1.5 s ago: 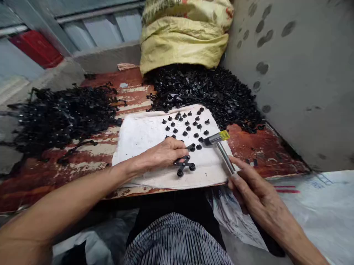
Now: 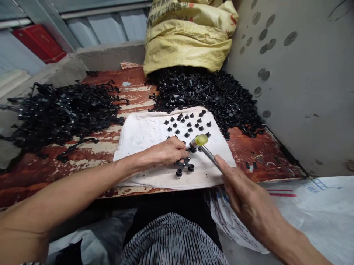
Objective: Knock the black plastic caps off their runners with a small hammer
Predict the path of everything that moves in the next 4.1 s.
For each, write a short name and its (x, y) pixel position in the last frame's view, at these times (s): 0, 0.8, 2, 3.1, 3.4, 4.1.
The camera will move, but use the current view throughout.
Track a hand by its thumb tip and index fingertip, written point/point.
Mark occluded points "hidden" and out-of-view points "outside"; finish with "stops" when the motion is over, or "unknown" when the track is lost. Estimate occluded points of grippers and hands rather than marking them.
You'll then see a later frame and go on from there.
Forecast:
small hammer with yellow tip and black handle: (224, 173) (235, 173) (239, 176) (240, 176) (240, 174) (233, 169)
black plastic four-armed runner: (183, 163) (199, 176) (193, 158) (190, 155) (190, 156) (187, 155)
left hand: (189, 157)/(180, 161) (194, 162)/(188, 164) (200, 153)/(191, 162) (197, 154)/(184, 161) (196, 155)/(184, 160) (191, 155)/(183, 159)
right hand: (232, 182)/(227, 154) (221, 170)/(220, 173) (231, 162)/(220, 166) (230, 162)/(220, 167) (233, 167)/(222, 163) (238, 181)/(235, 153)

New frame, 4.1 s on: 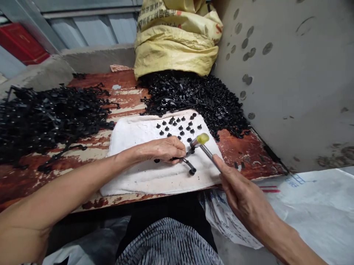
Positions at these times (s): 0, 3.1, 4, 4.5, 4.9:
small hammer with yellow tip and black handle: (222, 171) hidden (257, 175) (258, 169) (264, 173)
black plastic four-armed runner: hidden (206, 118) (229, 170) (227, 158) (232, 157)
left hand: (183, 159)/(175, 163) (215, 110)/(206, 111) (242, 160)/(230, 165) (233, 155)/(213, 155) unknown

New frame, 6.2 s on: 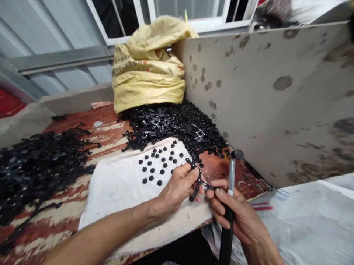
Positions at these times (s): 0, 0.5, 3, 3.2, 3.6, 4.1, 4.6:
black plastic four-armed runner: (198, 181) (131, 200) (125, 205) stops
left hand: (206, 167)/(201, 180) (141, 183)/(137, 193) (136, 191)/(129, 202) (136, 191)/(129, 201) (135, 189)/(131, 200) stops

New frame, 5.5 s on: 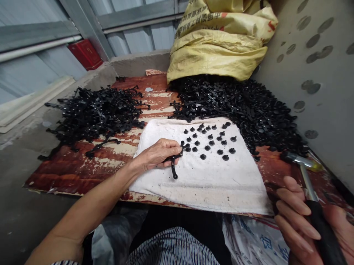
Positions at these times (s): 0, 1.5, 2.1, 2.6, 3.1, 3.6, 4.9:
small hammer with yellow tip and black handle: (313, 202) (309, 201) (311, 212) (338, 211) (310, 211) (311, 213) hidden
right hand: (332, 202)/(286, 183) (313, 198)/(281, 179) (321, 189)/(297, 176) outside/(314, 188) (339, 190)/(308, 182) (312, 188)/(310, 187) unknown

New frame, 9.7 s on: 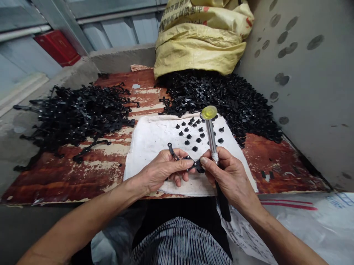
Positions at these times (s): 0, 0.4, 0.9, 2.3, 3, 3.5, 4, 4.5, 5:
small hammer with yellow tip and black handle: (216, 162) (234, 163) (237, 166) (235, 176) (237, 175) (224, 173) (238, 175) (235, 174) (235, 173)
black plastic four-armed runner: (189, 163) (183, 149) (185, 148) (186, 147) (185, 148) (185, 148) (183, 152) (183, 157) (184, 156)
left hand: (200, 163)/(188, 161) (185, 145)/(180, 144) (187, 145)/(182, 144) (187, 145)/(184, 144) (188, 146)/(183, 143) (189, 146)/(184, 145) (186, 142)/(183, 146) (188, 148)/(181, 151) (187, 146)/(181, 151)
right hand: (200, 156)/(205, 161) (220, 155)/(223, 157) (224, 159)/(226, 160) (228, 173)/(221, 153) (231, 176)/(226, 144) (228, 184)/(218, 154) (232, 175)/(230, 151) stops

